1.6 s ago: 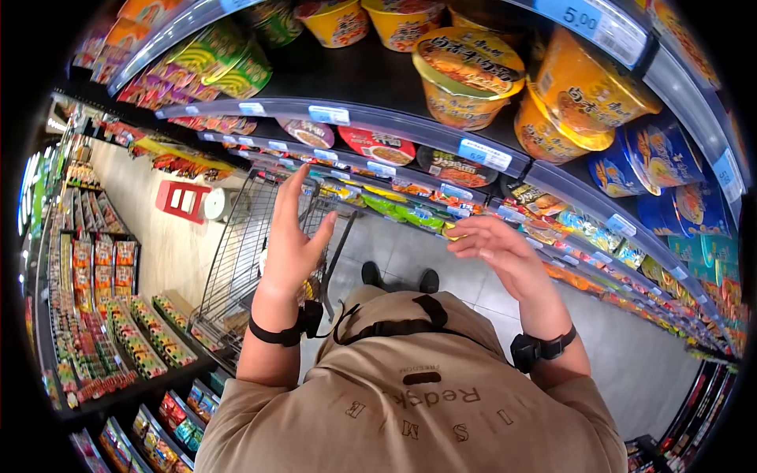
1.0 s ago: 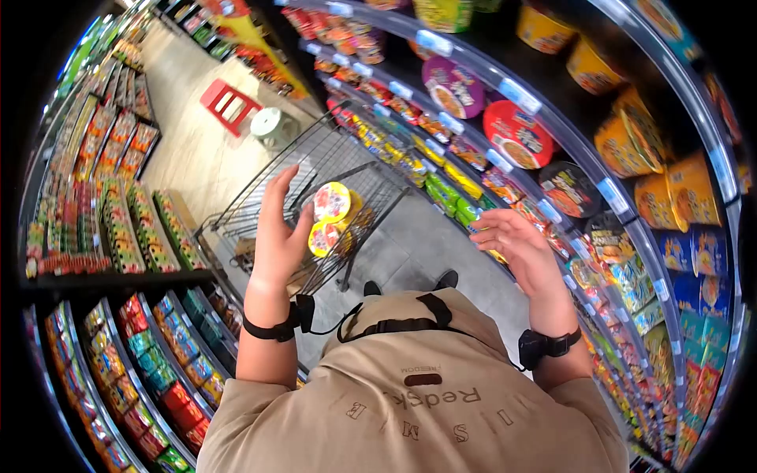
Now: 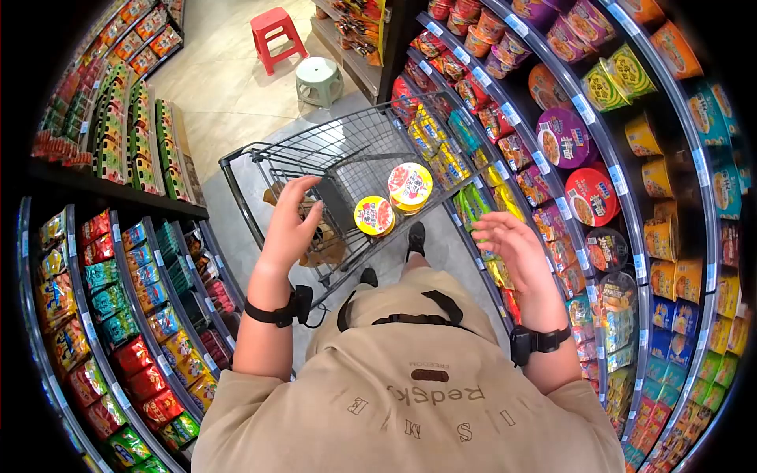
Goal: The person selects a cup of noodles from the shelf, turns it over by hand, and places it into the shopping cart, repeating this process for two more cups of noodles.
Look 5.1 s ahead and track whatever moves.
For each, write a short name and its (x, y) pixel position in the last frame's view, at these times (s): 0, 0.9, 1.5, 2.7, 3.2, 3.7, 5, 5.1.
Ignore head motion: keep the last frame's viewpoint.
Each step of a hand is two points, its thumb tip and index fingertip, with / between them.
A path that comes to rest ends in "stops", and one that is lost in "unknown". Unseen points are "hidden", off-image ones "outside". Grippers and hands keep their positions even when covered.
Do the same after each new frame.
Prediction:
yellow tomato noodle cup: (409, 187) (409, 187) (408, 183) (433, 205) (542, 208) (614, 220) (647, 194) (642, 195)
left hand: (320, 203)/(318, 178) (391, 185)/(388, 177) (395, 182)/(391, 178) (429, 243)/(407, 151) (545, 235)/(529, 158) (604, 241)/(616, 179) (646, 201)/(650, 187) (641, 202)/(644, 187)
right hand: (498, 226)/(483, 215) (442, 178)/(434, 182) (428, 177)/(422, 183) (502, 207)/(491, 202) (590, 250)/(576, 217) (632, 265)/(623, 237) (652, 239)/(664, 217) (652, 238)/(664, 218)

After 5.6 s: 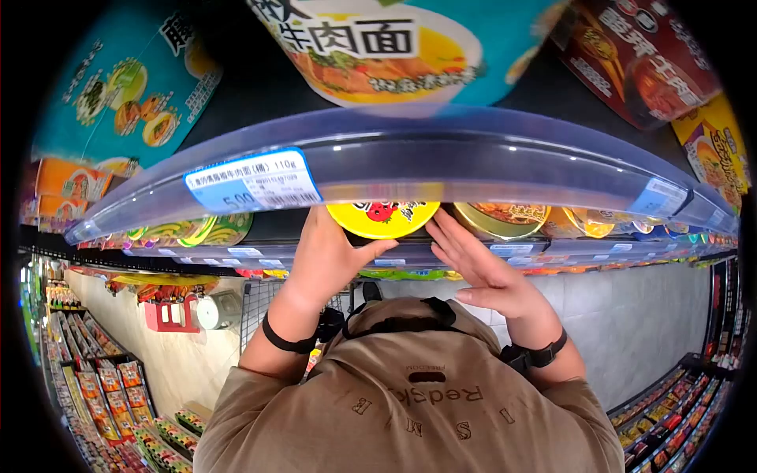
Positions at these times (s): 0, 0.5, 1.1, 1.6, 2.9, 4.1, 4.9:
yellow tomato noodle cup: (382, 218) (385, 198) stops
yellow tomato noodle cup: (323, 392) (323, 392) (323, 392) (323, 392) (323, 392) (303, 410) outside
left hand: (387, 241)/(363, 192) (351, 302)/(299, 267) (296, 403)/(259, 388) (274, 469)/(251, 464) (302, 436)/(293, 430) (291, 418)/(288, 414) outside
right hand: (458, 297)/(442, 209) (485, 325)/(445, 282) (415, 374)/(388, 361) (328, 444)/(317, 436) (296, 404)/(300, 403) (305, 403)/(309, 403) (290, 463)/(290, 467)

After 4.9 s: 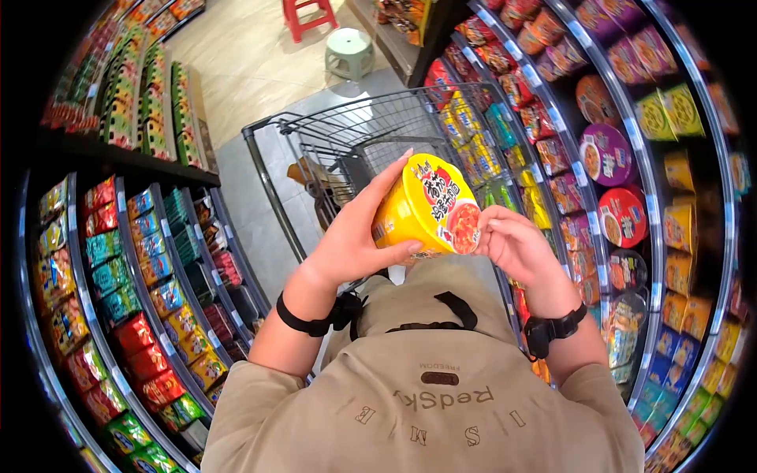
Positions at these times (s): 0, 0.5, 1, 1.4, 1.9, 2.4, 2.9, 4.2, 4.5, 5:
yellow tomato noodle cup: (426, 208) (513, 224) (592, 228) (636, 242) (653, 220) (668, 182) (672, 178) stops
left hand: (422, 244)/(407, 158) (514, 273)/(497, 158) (603, 258)/(589, 171) (634, 273)/(643, 199) (646, 247)/(659, 204) (666, 200)/(670, 160) (665, 181)/(669, 152) (626, 199)/(643, 174) (611, 198)/(628, 171) (491, 179)/(507, 134)
right hand: (494, 218)/(480, 221) (576, 250)/(563, 236) (625, 286)/(621, 247) (635, 295)/(632, 259) (657, 282)/(658, 244) (681, 252)/(685, 216) (675, 224)/(682, 202) (649, 269)/(643, 249) (642, 274)/(635, 256) (595, 260)/(586, 244)

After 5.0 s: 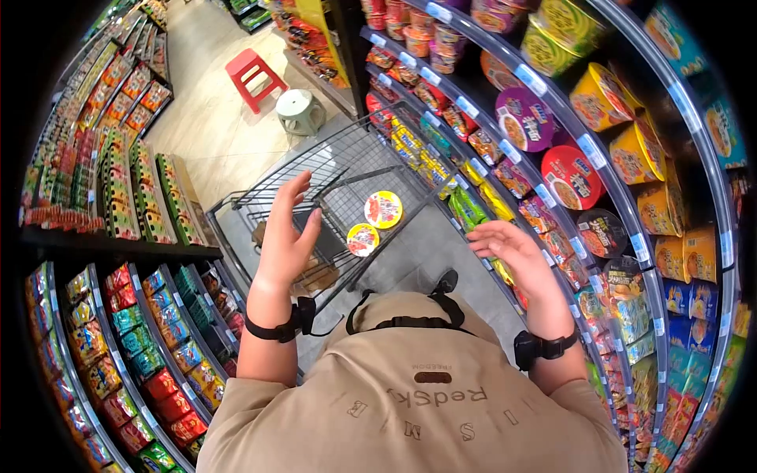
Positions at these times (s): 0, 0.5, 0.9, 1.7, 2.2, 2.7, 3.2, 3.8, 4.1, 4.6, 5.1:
yellow tomato noodle cup: (382, 209) (382, 209) (382, 209) (382, 209) (381, 208) (368, 206) (317, 220) (287, 257) (317, 249) (447, 203) (603, 171)
left hand: (316, 210)/(310, 169) (238, 261)/(225, 233) (236, 275)/(225, 252) (325, 213)/(324, 201) (370, 211)/(366, 208) (354, 207)/(353, 201) (288, 223)/(287, 207) (278, 300)/(256, 229) (314, 293)/(281, 209) (436, 243)/(411, 150) (572, 215)/(584, 125)
right hand: (491, 241)/(477, 227) (382, 252)/(371, 246) (363, 240)/(355, 237) (396, 188)/(390, 190) (389, 196)/(387, 200) (380, 197)/(379, 202) (338, 205)/(341, 215) (333, 229)/(327, 246) (361, 236)/(351, 213) (477, 257)/(471, 218) (622, 257)/(611, 203)

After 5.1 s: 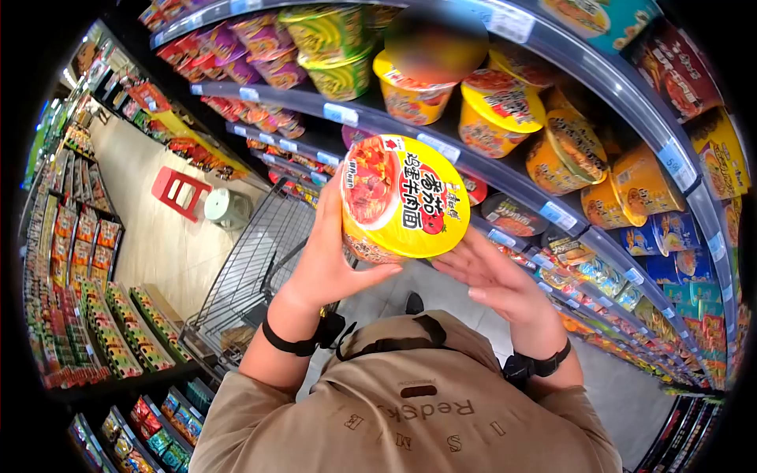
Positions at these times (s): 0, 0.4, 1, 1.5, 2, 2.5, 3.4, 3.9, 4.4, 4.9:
yellow tomato noodle cup: (402, 199) (426, 121) (413, 62) (403, 69) (406, 43) stops
left hand: (394, 265)/(347, 165) (425, 207)/(373, 116) (411, 110)/(374, 45) (411, 98)/(391, 53) (410, 95)/(362, 28) (369, 201)/(328, 136) (211, 384)/(174, 366) (209, 429)/(183, 418) (213, 426)/(190, 415) (227, 366)/(210, 350)
right hand: (471, 291)/(450, 217) (535, 245)/(501, 155) (508, 133)/(472, 70) (497, 121)/(472, 65) (517, 135)/(476, 83) (514, 228)/(471, 187) (320, 368)/(304, 351) (261, 413)/(253, 402) (246, 400)/(242, 392) (259, 333)/(258, 333)

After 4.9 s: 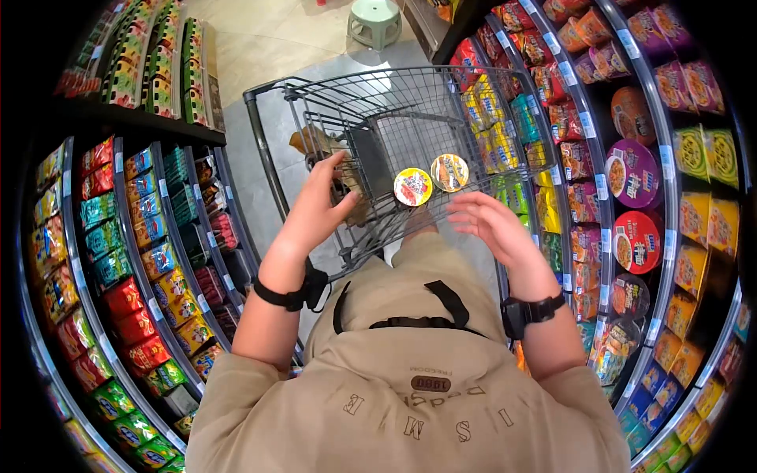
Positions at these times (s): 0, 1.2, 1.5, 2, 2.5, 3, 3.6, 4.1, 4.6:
yellow tomato noodle cup: (413, 187) (415, 184) (412, 184) (411, 172) (412, 219) (445, 243) (598, 307) (651, 342) (669, 347)
left hand: (353, 191)/(343, 148) (406, 181)/(400, 181) (406, 176)/(400, 177) (400, 161)/(391, 156) (369, 206)/(366, 168) (423, 302)/(400, 166) (588, 346)/(615, 228) (644, 371)/(674, 295) (653, 378)/(678, 326)
right hand: (472, 203)/(456, 196) (419, 179)/(417, 186) (420, 182)/(420, 189) (432, 176)/(425, 180) (472, 206)/(451, 210) (534, 255)/(512, 252) (629, 357)/(627, 317) (651, 379)/(653, 352) (647, 400)/(664, 363)

